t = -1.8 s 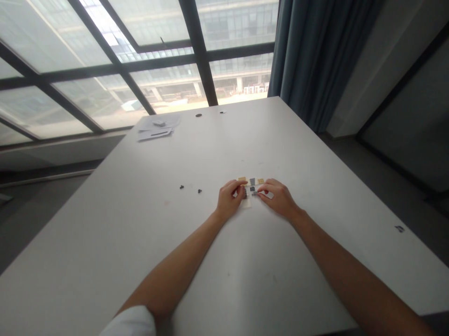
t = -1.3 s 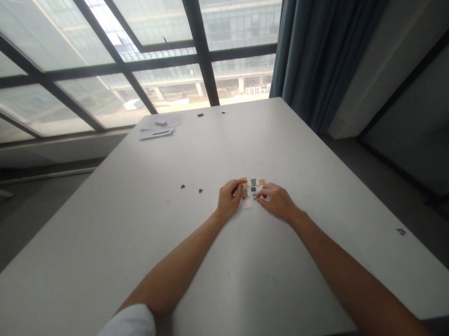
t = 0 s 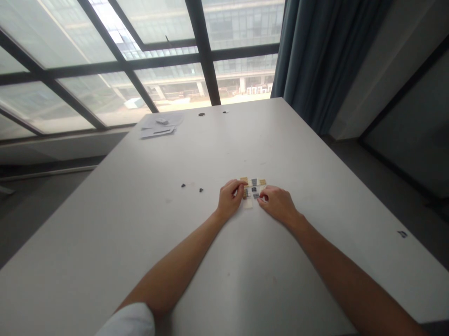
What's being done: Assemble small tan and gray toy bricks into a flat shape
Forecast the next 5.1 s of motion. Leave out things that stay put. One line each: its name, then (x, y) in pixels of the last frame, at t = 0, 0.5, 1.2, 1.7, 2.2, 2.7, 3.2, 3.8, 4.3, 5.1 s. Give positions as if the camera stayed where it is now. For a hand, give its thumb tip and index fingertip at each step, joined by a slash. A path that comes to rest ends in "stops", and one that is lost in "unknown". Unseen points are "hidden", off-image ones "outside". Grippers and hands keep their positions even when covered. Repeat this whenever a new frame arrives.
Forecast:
small black angular brick: (201, 190) (201, 190) (201, 190) (201, 190) (201, 190) (201, 190) (201, 190) (200, 191) (229, 189) (253, 196)
left hand: (242, 185)/(247, 186) (242, 185)/(247, 186) (242, 185)/(248, 186) (242, 185)/(247, 186) (241, 185)/(246, 186) (238, 183)/(244, 183) (200, 184)/(202, 181) (198, 191)/(201, 192) (226, 191)/(227, 190) (251, 198)/(252, 197)
right hand: (260, 198)/(262, 200) (260, 197)/(262, 200) (259, 197)/(261, 199) (271, 184)/(272, 192) (279, 180)/(279, 189) (279, 180)/(279, 189) (279, 180)/(277, 188) (279, 181)/(277, 188) (279, 179)/(277, 186) (257, 197)/(255, 197)

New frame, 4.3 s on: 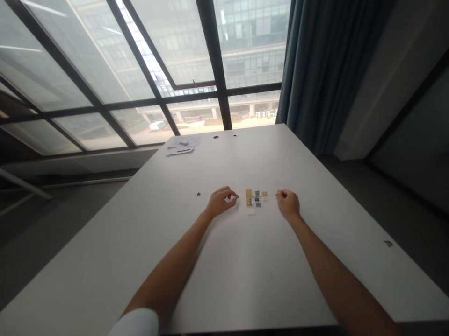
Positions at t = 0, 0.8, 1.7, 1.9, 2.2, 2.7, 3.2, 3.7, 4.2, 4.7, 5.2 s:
small black angular brick: (237, 197) (255, 203) (256, 202) (257, 203) (258, 203) (260, 204) (260, 204) (260, 204) (261, 203) (264, 199) (266, 203)
left hand: (234, 198)/(235, 197) (254, 205)/(255, 204) (255, 205)/(256, 205) (255, 205)/(256, 205) (256, 206)/(258, 205) (258, 207)/(259, 205) (258, 207)/(260, 206) (258, 207)/(260, 206) (258, 206)/(259, 205) (257, 204)/(257, 204) (255, 202)/(256, 205)
right hand: (278, 191)/(277, 197) (259, 204)/(258, 203) (260, 204)/(259, 204) (260, 205)/(258, 205) (261, 204)/(260, 206) (263, 205)/(262, 206) (263, 206)/(262, 207) (263, 205)/(262, 207) (263, 205)/(261, 205) (267, 201)/(265, 201) (268, 204)/(268, 205)

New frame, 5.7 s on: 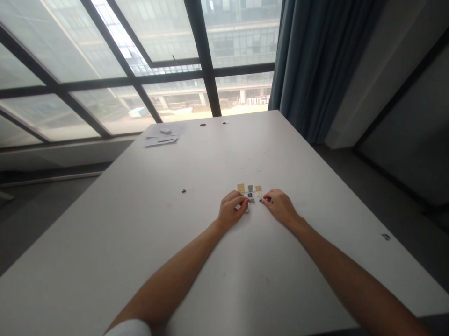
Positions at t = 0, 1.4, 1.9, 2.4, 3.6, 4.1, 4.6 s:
left hand: (248, 201)/(249, 204) (248, 200)/(250, 205) (248, 200)/(250, 204) (221, 185)/(221, 196) (226, 188)/(228, 189) (179, 192)/(181, 189) (181, 194)/(181, 195)
right hand: (262, 200)/(263, 201) (262, 198)/(265, 202) (274, 190)/(272, 195) (280, 190)/(275, 190) stops

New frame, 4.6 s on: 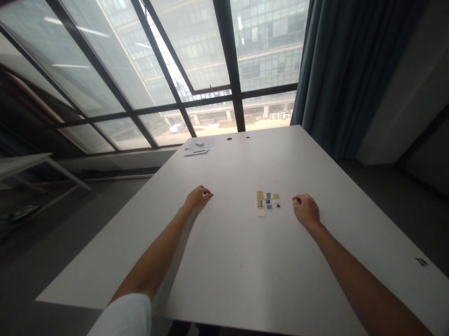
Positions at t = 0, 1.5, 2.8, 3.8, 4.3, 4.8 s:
small black angular brick: (212, 195) (276, 204) (277, 209) (277, 206) (277, 205) (280, 208)
left hand: (210, 194)/(210, 195) (274, 207)/(277, 206) (276, 210)/(277, 210) (274, 206)/(274, 205) (274, 206)/(275, 205) (266, 196)/(269, 198)
right hand: (297, 200)/(293, 200) (280, 207)/(277, 206) (282, 210)/(279, 212) (280, 208)/(281, 208) (279, 207)/(278, 208) (283, 210)/(283, 213)

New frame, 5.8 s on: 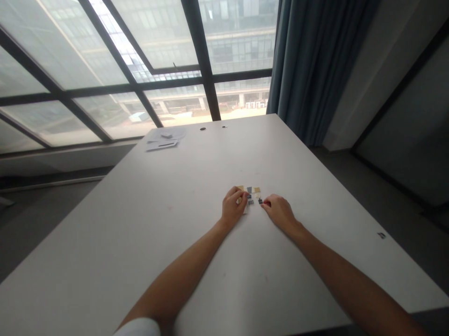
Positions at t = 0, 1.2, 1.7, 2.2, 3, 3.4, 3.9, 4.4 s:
left hand: (246, 194)/(249, 196) (244, 192)/(247, 194) (222, 186)/(218, 173) (222, 205)/(216, 192) (218, 210)/(215, 197) (217, 211)/(215, 198) unknown
right hand: (262, 204)/(263, 207) (264, 199)/(265, 204) (279, 187)/(277, 179) (275, 194)/(276, 185) stops

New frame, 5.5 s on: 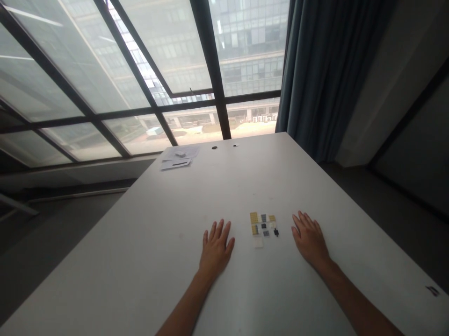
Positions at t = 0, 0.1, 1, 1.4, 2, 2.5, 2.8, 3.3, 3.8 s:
dark gray square brick: (264, 226) (264, 226) hidden hidden hidden hidden (202, 233) (210, 235) (210, 235)
left hand: (230, 239)/(229, 223) (231, 239)/(230, 224) (268, 235)/(271, 217) (242, 242)/(242, 220) (213, 247)/(216, 226) (211, 236)/(215, 219) (203, 226)/(209, 212) (205, 228)/(205, 210) (208, 241)/(208, 215)
right hand: (295, 227)/(293, 216) (294, 227)/(293, 216) (294, 227)/(292, 216) (262, 245)/(264, 226) (222, 226)/(221, 213) (225, 223)/(219, 211) (226, 216)/(224, 207) (208, 225)/(209, 210) (221, 232)/(222, 215)

